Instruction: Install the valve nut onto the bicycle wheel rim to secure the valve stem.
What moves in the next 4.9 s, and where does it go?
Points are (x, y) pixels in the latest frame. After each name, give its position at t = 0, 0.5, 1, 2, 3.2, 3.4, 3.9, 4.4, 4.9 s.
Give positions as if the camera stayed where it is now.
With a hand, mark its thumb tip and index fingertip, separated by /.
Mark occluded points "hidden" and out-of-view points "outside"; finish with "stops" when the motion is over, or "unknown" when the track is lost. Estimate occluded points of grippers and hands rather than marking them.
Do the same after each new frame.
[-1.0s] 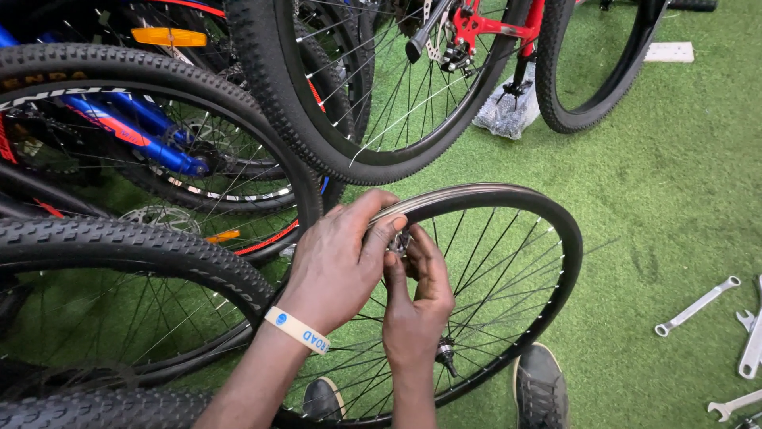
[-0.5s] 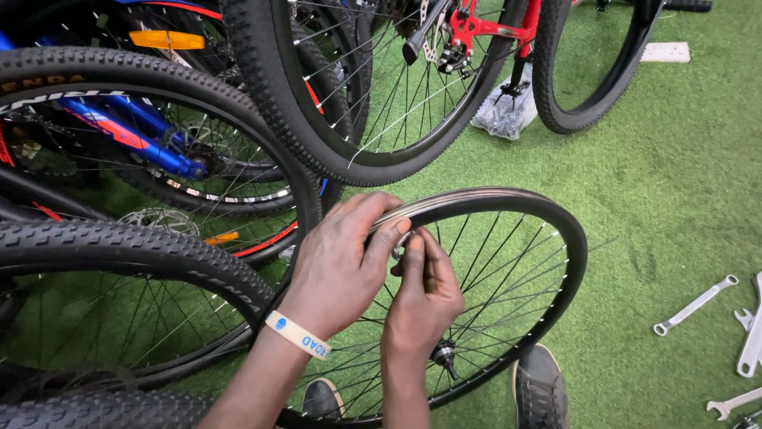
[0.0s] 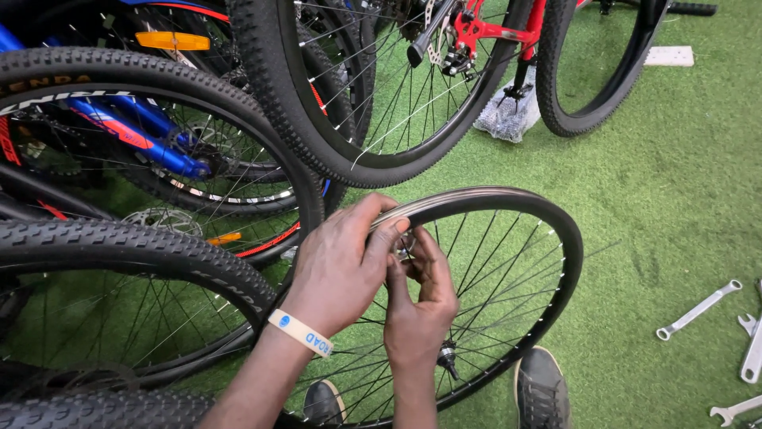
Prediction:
left hand: (399, 220)/(394, 216) (401, 222)/(400, 210) (394, 219)/(390, 208) (394, 219)/(395, 207) (394, 223)/(394, 203) (390, 221)/(380, 210) (390, 217)/(397, 221) (395, 220)/(400, 210) (392, 220)/(396, 211)
right hand: (388, 261)/(418, 229) (415, 244)/(423, 229) (385, 259)/(415, 230) (409, 248)/(398, 231) (427, 235)/(390, 277) (391, 252)/(400, 228) (413, 247)/(417, 228) (409, 254)/(422, 225) (411, 251)/(386, 255)

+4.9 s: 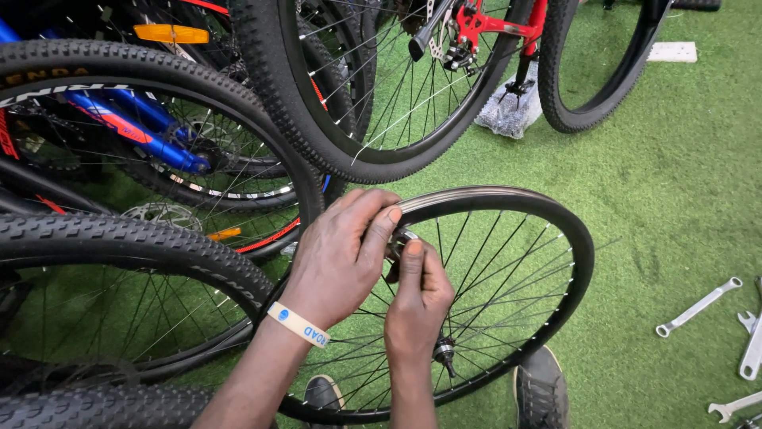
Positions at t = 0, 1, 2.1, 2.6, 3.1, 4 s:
small round silver spoke wrench: (402, 241) (444, 236) (439, 245) (436, 238) (422, 251) (431, 249)
left hand: (393, 212)/(396, 204) (401, 213)/(398, 218) (397, 247)/(410, 217) (397, 247)/(405, 225) (384, 252)/(415, 212) (410, 245)/(427, 208)
right hand: (412, 244)/(386, 248) (422, 243)/(457, 222) (416, 257)/(456, 234) (430, 254)/(438, 231) (397, 270)/(434, 235) (436, 262)/(413, 255)

